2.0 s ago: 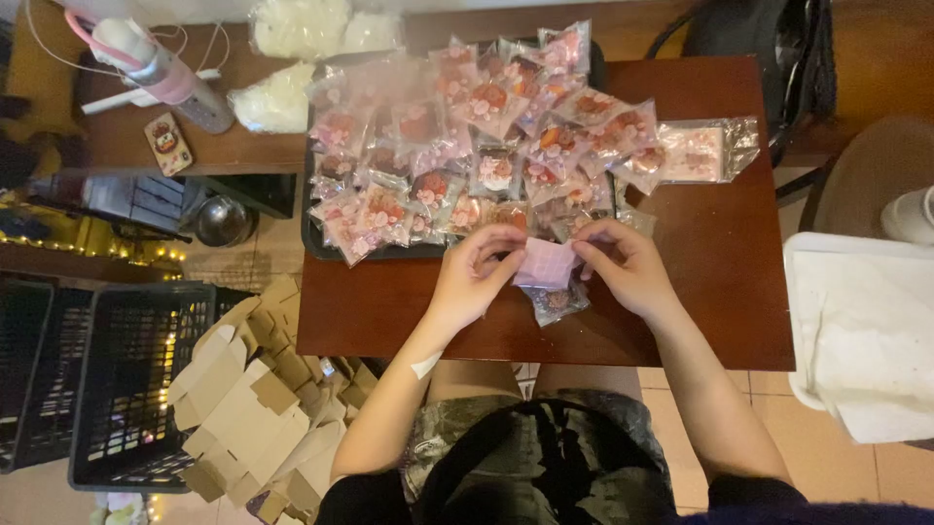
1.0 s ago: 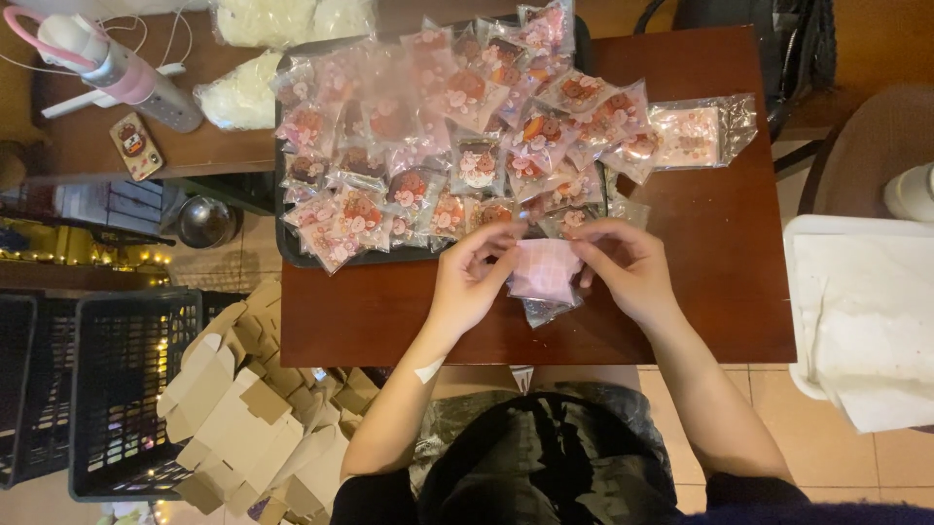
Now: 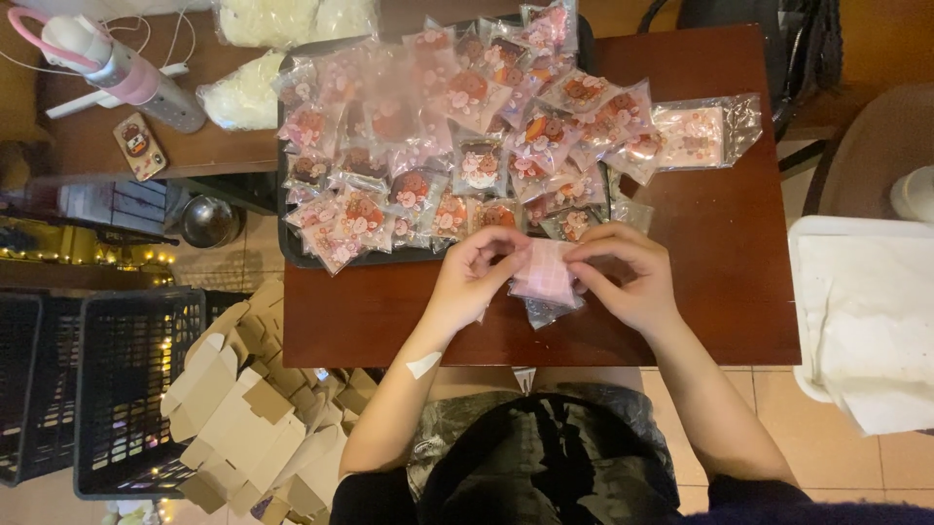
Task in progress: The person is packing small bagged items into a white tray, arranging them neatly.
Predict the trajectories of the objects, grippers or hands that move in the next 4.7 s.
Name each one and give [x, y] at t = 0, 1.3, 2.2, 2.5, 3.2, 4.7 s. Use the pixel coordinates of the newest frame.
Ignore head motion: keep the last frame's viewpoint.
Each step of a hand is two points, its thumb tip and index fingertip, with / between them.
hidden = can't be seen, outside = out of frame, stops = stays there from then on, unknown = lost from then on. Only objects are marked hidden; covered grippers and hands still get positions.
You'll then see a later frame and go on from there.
pink bag with red and orange item: [544, 271] [675, 186] stops
pale pink printed bag: [632, 213] [647, 249] [628, 255] [657, 234] [613, 53] [635, 42]
left hand: [523, 261]/[526, 243] [456, 284]/[462, 270] [603, 271]/[610, 251] [637, 229]/[642, 208] [564, 37]/[565, 30] [722, 255]/[742, 250]
right hand: [576, 265]/[574, 257] [650, 255]/[647, 237] [652, 265]/[642, 245] [662, 227]/[645, 209] [623, 43]/[637, 44] [827, 291]/[853, 267]

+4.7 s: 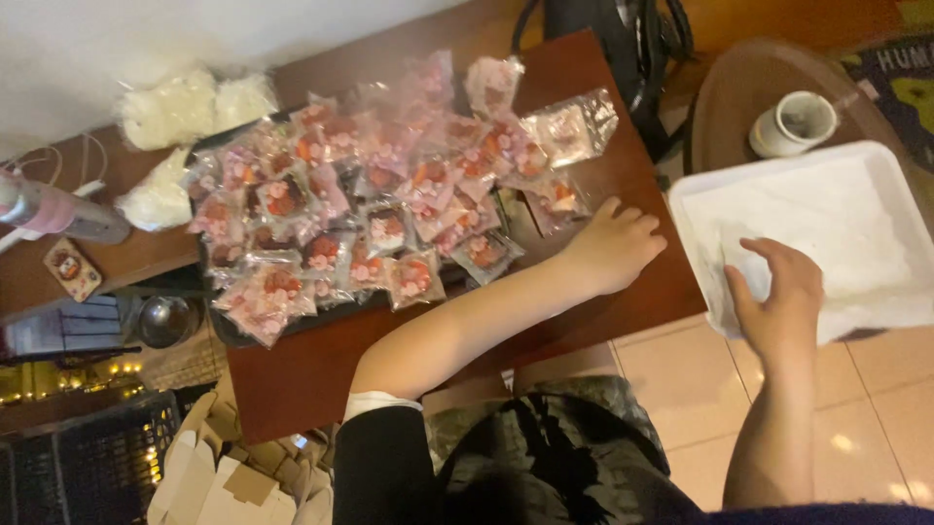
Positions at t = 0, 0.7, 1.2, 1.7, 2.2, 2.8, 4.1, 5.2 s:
white tray with paper liner: [803, 245] [813, 248] [840, 255] [684, 317] [598, 354] [574, 369] [566, 377] [566, 377]
pink bag with red and orange item: [555, 201] [555, 201] [555, 201] [555, 201] [555, 201] [541, 218] [476, 231] [484, 224]
left hand: [632, 257]/[649, 248] [665, 204]/[664, 201] [719, 213]/[706, 167] [553, 333]/[535, 313] [453, 329]/[439, 315] [446, 320]/[436, 316] [479, 242]/[457, 205] [443, 241]/[443, 216]
right hand: [724, 273]/[741, 246] [796, 319]/[894, 311] [845, 349]/[933, 327] [718, 404]/[737, 375] [642, 452]/[605, 392] [561, 206]/[581, 181] [500, 236]/[498, 215] [526, 206]/[517, 212]

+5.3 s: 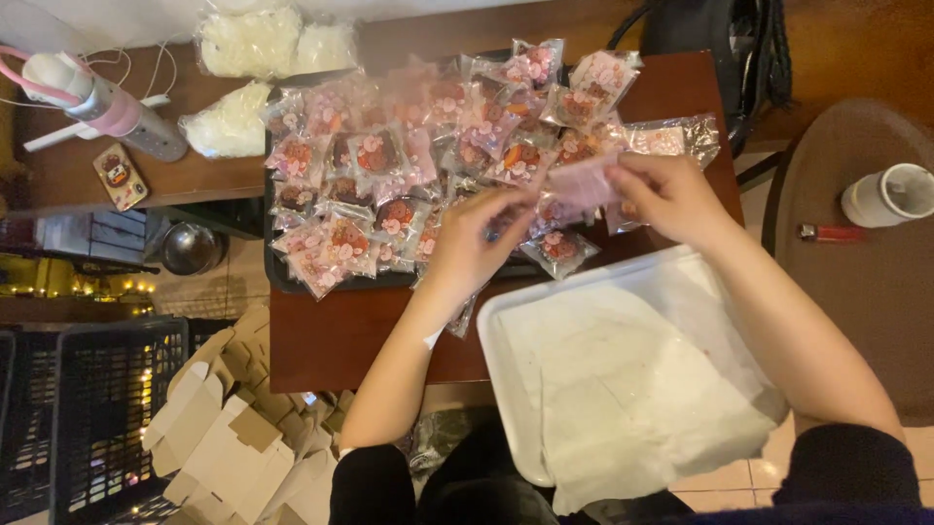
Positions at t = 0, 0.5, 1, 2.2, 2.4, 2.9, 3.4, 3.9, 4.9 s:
pink bag with red and orange item: [581, 185] [574, 289] [519, 324] [525, 335] stops
green-backed bag with dark item: [558, 249] [558, 249] [558, 249] [584, 231] [591, 231] [620, 219] [600, 246] [594, 270] [597, 291]
left hand: [531, 220]/[534, 198] [538, 370]/[525, 332] [450, 321]/[449, 308] [538, 300]/[530, 271] [537, 303]/[528, 280] [550, 268]/[548, 243] [578, 254]/[578, 234] [582, 287]/[580, 256] [530, 254]/[543, 224]
right hand: [616, 177]/[604, 176] [588, 287]/[577, 274] [542, 350]/[514, 339] [610, 242]/[599, 231] [618, 228]/[614, 212] [655, 212]/[649, 206] [614, 260]/[613, 230] [599, 278]/[603, 254] [631, 316]/[620, 299]

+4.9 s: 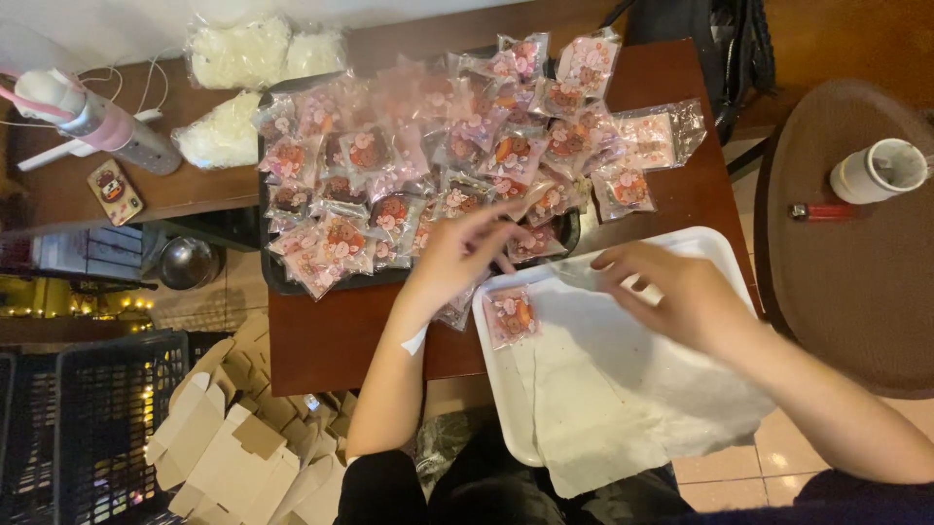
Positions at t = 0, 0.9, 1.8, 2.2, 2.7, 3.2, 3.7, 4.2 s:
green-backed bag with dark item: [581, 271] [564, 307] stops
pink bag with pink item: [534, 241] [553, 228] [562, 255] [568, 265] [624, 267] [620, 301] [616, 291] [616, 291]
left hand: [513, 237]/[525, 208] [526, 234]/[531, 223] [543, 247]/[548, 244] [546, 254]/[553, 253] [527, 225]/[537, 207] [538, 236]/[547, 221] [537, 233]/[545, 223] [547, 236]/[554, 210]
right hand: [615, 294]/[604, 278] [573, 251]/[572, 217] [581, 258]/[568, 244] [606, 265]/[588, 268] [645, 283]/[641, 264] [613, 318]/[601, 300] [631, 220]/[618, 182] [649, 192]/[634, 186]

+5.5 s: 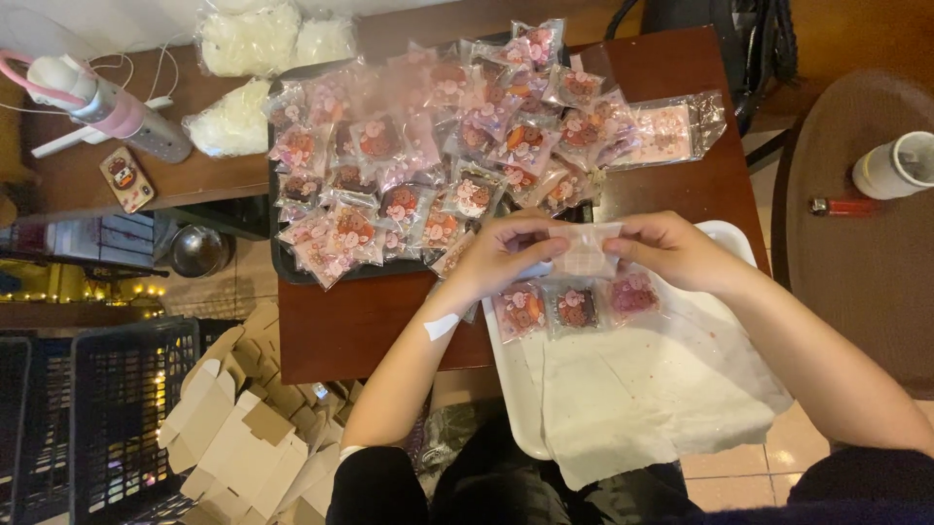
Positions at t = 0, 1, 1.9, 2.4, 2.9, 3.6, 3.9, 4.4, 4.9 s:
beige bag with red item: [585, 249] [691, 278] [681, 272] [679, 259] stops
beige bag with red item: [451, 258] [451, 258] [451, 258] [464, 266] [594, 229] [573, 244] [587, 258] [593, 266] [600, 268]
left hand: [559, 249]/[569, 234] [547, 236]/[559, 216] [535, 309]/[532, 263] [481, 283]/[454, 246] [594, 263]/[582, 217] [572, 269]/[562, 222] [576, 268]/[571, 242] [569, 263]/[560, 254] [569, 272]/[569, 254]
right hand: [612, 247]/[597, 253] [708, 295]/[704, 272] [695, 318]/[676, 276] [703, 278]/[698, 260] [619, 248]/[616, 218] [603, 261]/[599, 214] [596, 269]/[591, 239] [621, 266]/[598, 235] [637, 268]/[609, 237]

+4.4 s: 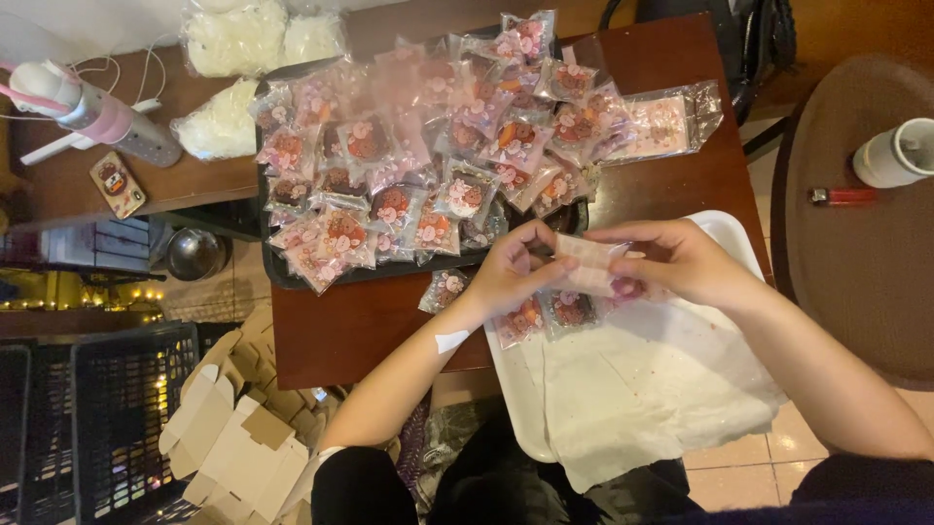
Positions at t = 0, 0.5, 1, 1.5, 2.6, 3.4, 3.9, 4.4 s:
beige bag with red item: [591, 267] [598, 269] [748, 257] [728, 275] [525, 354] [533, 349] stops
green-backed bag with dark item: [444, 290] [444, 290] [444, 290] [444, 290] [449, 291] [559, 225] stops
left hand: [566, 265]/[557, 255] [567, 273]/[566, 256] [568, 270]/[570, 256] [576, 282]/[578, 270] [449, 321]/[442, 280] [559, 237]/[553, 206] [551, 241]/[542, 221] [532, 224]/[536, 218]
right hand: [619, 267]/[595, 236] [635, 269]/[606, 238] [761, 258]/[766, 233] [702, 274]/[714, 258] [528, 382]/[519, 361] [562, 244]/[560, 197] [556, 259]/[553, 209] [561, 257]/[557, 198]

